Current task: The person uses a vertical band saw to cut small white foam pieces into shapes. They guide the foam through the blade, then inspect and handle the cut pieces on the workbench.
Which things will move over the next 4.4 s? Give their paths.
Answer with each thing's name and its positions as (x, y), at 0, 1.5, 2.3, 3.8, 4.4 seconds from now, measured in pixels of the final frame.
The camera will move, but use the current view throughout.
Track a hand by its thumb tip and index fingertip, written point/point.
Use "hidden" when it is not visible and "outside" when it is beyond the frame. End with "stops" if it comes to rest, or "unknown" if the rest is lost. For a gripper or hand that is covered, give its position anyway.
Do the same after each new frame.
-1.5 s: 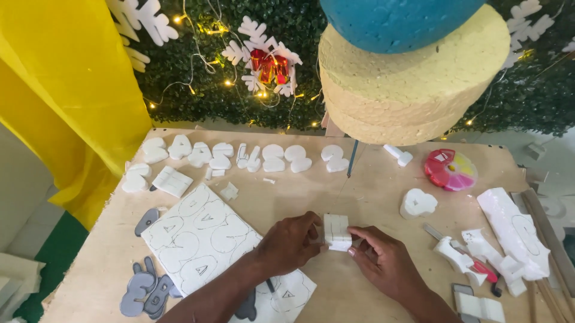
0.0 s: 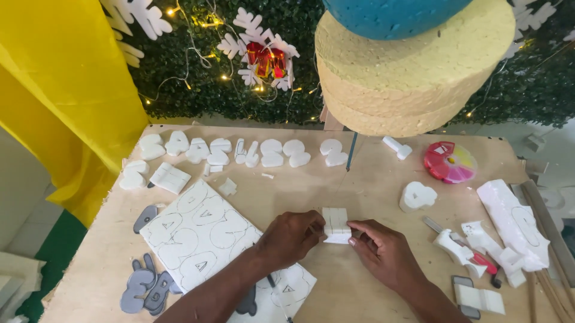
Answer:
right hand: (352, 241)/(347, 226) (351, 237)/(347, 221) (351, 235)/(347, 220) (350, 231)/(347, 217) (351, 229)/(347, 215)

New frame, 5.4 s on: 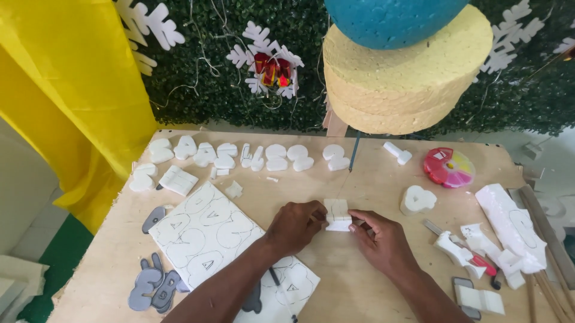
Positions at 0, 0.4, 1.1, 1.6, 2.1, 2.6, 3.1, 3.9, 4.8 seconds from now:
left hand: (323, 224)/(323, 217) (322, 222)/(323, 215) (323, 221)/(323, 214) (323, 219)/(323, 213) (323, 218)/(323, 212) (323, 217)/(324, 210) (324, 216)/(324, 209) stops

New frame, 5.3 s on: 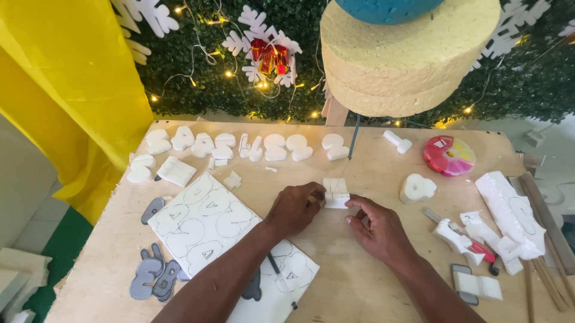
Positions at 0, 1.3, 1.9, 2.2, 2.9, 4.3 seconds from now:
left hand: (314, 202)/(323, 195) (317, 207)/(323, 184) stops

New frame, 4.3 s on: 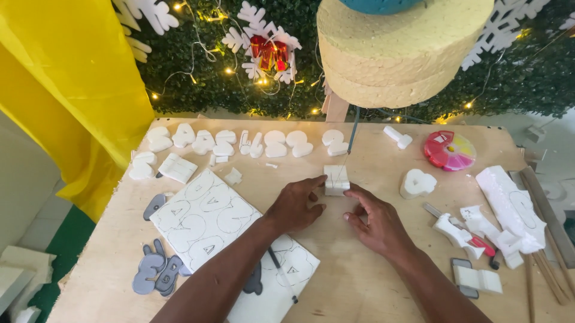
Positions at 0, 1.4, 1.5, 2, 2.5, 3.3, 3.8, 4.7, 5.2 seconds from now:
small white foam block: (336, 179) (336, 176) (335, 176) (336, 178) (340, 176) (346, 209) (341, 217) (337, 215) (335, 213)
thin white foam offcut: hidden hidden hidden hidden (329, 177) (292, 187) (286, 193) stops
left hand: (318, 207)/(321, 179) (318, 204)/(319, 169) (318, 202)/(320, 169) (319, 199)/(324, 178) (318, 185)/(324, 176) (280, 198)/(291, 188) (268, 202)/(276, 189) (275, 199)/(274, 200) (277, 196)/(275, 191)
right hand: (353, 216)/(349, 196) (348, 214)/(347, 187) (348, 214)/(347, 188) (350, 212)/(354, 179) (350, 190)/(346, 171) (358, 224)/(353, 210) (350, 234)/(349, 219) (347, 231)/(343, 217) (342, 231)/(341, 216)

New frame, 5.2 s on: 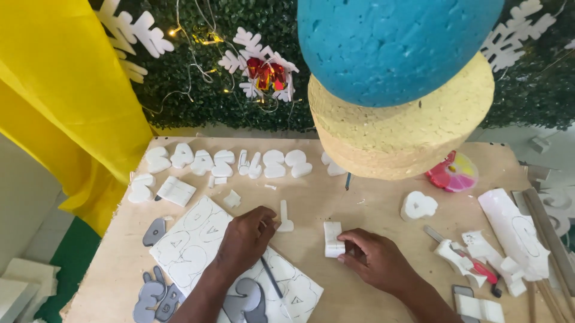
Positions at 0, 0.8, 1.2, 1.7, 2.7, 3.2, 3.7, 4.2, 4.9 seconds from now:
left hand: (275, 224)/(273, 218) (276, 225)/(275, 219) (278, 224)/(276, 219) (304, 244)/(301, 237) (324, 248)/(322, 245) stops

